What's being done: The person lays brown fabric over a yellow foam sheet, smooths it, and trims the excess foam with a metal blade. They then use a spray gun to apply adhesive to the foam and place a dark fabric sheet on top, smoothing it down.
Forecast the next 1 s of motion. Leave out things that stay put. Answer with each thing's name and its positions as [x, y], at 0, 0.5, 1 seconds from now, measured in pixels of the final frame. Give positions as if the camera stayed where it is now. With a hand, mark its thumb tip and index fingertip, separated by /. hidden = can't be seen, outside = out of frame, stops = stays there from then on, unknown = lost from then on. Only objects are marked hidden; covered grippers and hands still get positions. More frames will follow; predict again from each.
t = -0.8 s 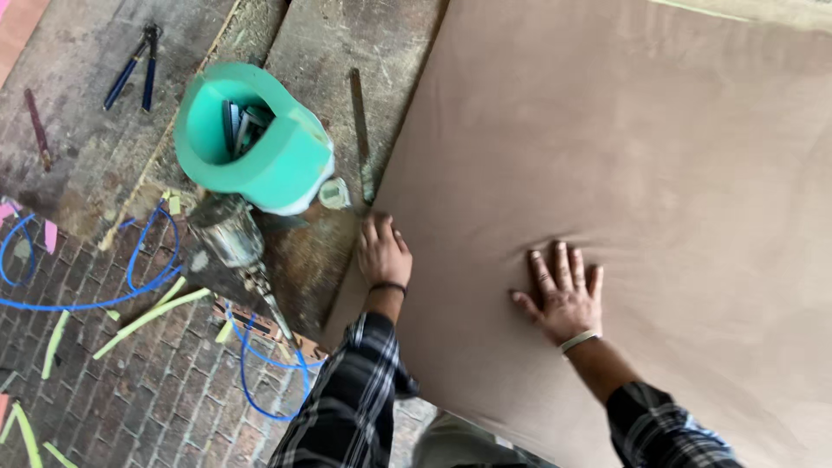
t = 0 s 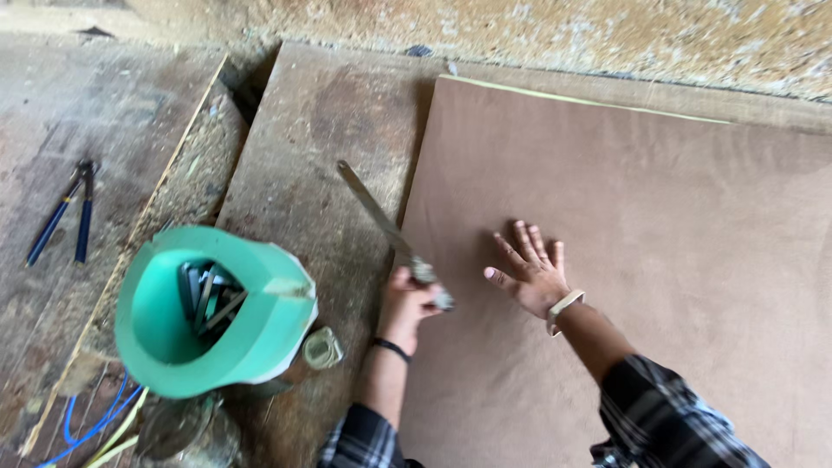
long metal blade: [394, 235] [533, 147] [497, 88]
left hand: [430, 291]/[425, 276] [541, 187]/[519, 151] [473, 116]/[435, 91]
right hand: [488, 273]/[499, 233] [586, 194]/[580, 181] [558, 99]/[556, 96]

